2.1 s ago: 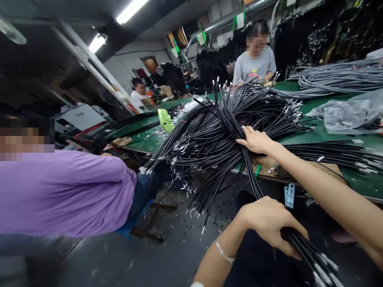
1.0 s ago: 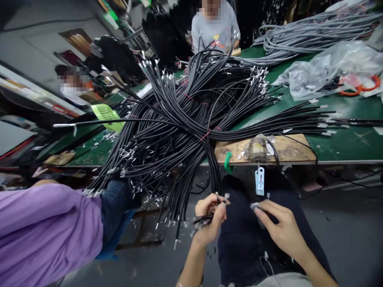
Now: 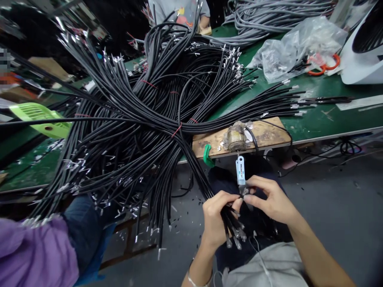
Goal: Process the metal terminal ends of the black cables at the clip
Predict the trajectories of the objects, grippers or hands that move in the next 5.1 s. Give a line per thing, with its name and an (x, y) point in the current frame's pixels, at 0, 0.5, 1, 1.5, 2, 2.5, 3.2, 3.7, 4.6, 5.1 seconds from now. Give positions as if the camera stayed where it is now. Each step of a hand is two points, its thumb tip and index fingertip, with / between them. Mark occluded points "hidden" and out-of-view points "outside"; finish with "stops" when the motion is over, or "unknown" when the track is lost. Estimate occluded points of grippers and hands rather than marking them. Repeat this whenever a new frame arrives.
left hand: (239, 200)/(241, 201) (240, 198)/(242, 198) (239, 198)/(241, 197) (240, 198)/(241, 199) (240, 200)/(241, 199) (239, 206)/(242, 206) (245, 207)/(246, 208) (231, 201)/(235, 208) (238, 195)/(242, 203) (237, 195)/(239, 206)
right hand: (243, 196)/(242, 191) (242, 190)/(245, 196) (243, 188)/(240, 190) (244, 190)/(241, 190) (245, 183)/(239, 191) unknown

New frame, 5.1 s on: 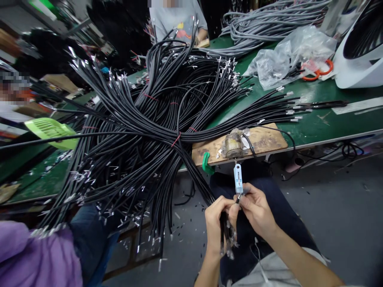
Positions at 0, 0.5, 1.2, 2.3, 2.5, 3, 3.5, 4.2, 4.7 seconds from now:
left hand: (235, 203)/(238, 214) (244, 208)/(244, 211) (241, 199)/(240, 201) (240, 213)/(244, 211) (244, 210)/(245, 209) (247, 209)/(251, 209) (247, 206)/(250, 205) (240, 208)/(234, 219) (243, 210)/(241, 215)
right hand: (239, 196)/(241, 198) (243, 203)/(247, 205) (239, 167)/(232, 179) (247, 209)/(248, 209) (251, 204)/(249, 210) (252, 199)/(255, 206) (251, 199)/(253, 203) (240, 198)/(243, 203) (244, 207)/(245, 206)

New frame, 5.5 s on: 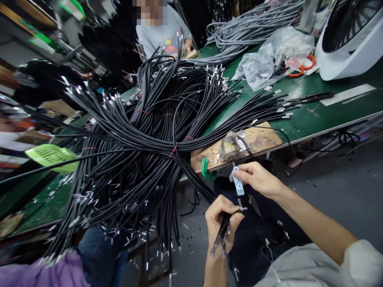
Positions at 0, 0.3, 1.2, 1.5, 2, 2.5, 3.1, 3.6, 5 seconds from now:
left hand: (243, 212)/(238, 216) (243, 202)/(241, 206) (254, 219)/(252, 215) (245, 215)/(247, 214) (250, 212)/(251, 219) (245, 203)/(246, 208) (243, 205)/(245, 223) (247, 214)/(246, 217) (251, 213)/(253, 213)
right hand: (235, 172)/(238, 184) (238, 169)/(233, 182) (252, 212)/(249, 214) (245, 216)/(246, 210) (247, 200)/(254, 211) (249, 195)/(247, 196) (244, 202)/(246, 203) (250, 209)/(250, 211) (256, 215)/(252, 209)

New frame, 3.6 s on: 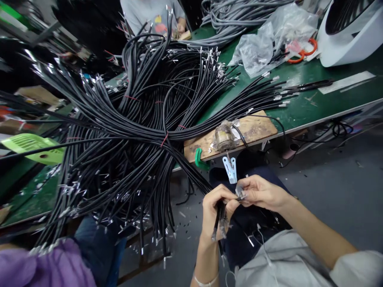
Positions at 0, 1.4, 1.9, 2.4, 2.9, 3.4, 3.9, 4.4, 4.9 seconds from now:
left hand: (240, 201)/(239, 204) (244, 200)/(246, 200) (238, 201)/(243, 200) (237, 195)/(242, 201) (243, 201)/(237, 211) (245, 198)/(243, 204) (235, 197)/(231, 198) (236, 190)/(237, 194) (243, 202)/(241, 202)
right hand: (243, 196)/(242, 198) (248, 202)/(244, 196) (247, 198)/(248, 198) (244, 189)/(240, 195) (242, 188)/(242, 194) (245, 192)/(245, 196) (225, 159)/(231, 173) (238, 156)/(229, 170) (240, 197)/(239, 200)

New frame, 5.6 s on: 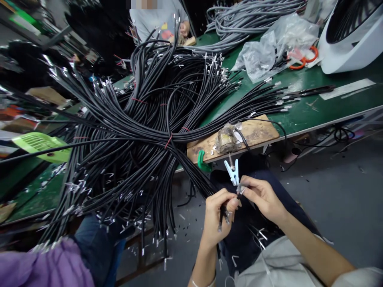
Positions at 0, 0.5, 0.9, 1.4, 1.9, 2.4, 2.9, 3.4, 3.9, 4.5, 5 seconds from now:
left hand: (238, 199)/(241, 208) (247, 193)/(245, 198) (245, 190)/(245, 194) (245, 195)/(244, 202) (240, 196)/(243, 197) (245, 202)/(239, 205) (239, 192)/(234, 196) (239, 199)/(241, 201) (241, 199)/(241, 198) (242, 197)/(243, 198) (241, 193)/(242, 198)
right hand: (240, 190)/(239, 195) (249, 190)/(254, 177) (249, 186)/(251, 181) (246, 188)/(242, 184) (243, 189)/(244, 194) (240, 178)/(245, 183) (234, 160)/(226, 173) (248, 182)/(248, 183) (239, 193)/(242, 193) (244, 186)/(245, 192) (244, 186)/(245, 192)

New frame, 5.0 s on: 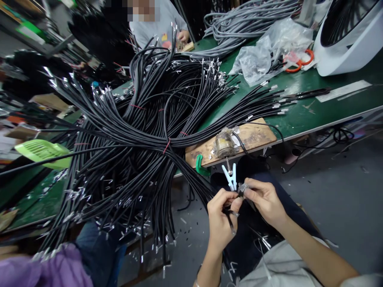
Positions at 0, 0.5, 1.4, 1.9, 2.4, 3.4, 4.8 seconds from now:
left hand: (240, 197)/(241, 203) (237, 198)/(240, 215) (246, 207)/(244, 209) (233, 198)/(233, 198) (232, 196)/(235, 197) (241, 204)/(240, 204) (239, 197)/(234, 209)
right hand: (242, 190)/(244, 197) (239, 200)/(241, 195) (244, 192)/(248, 194) (230, 165)/(225, 177) (236, 163)/(228, 179) (239, 195)/(242, 201) (240, 188)/(243, 196)

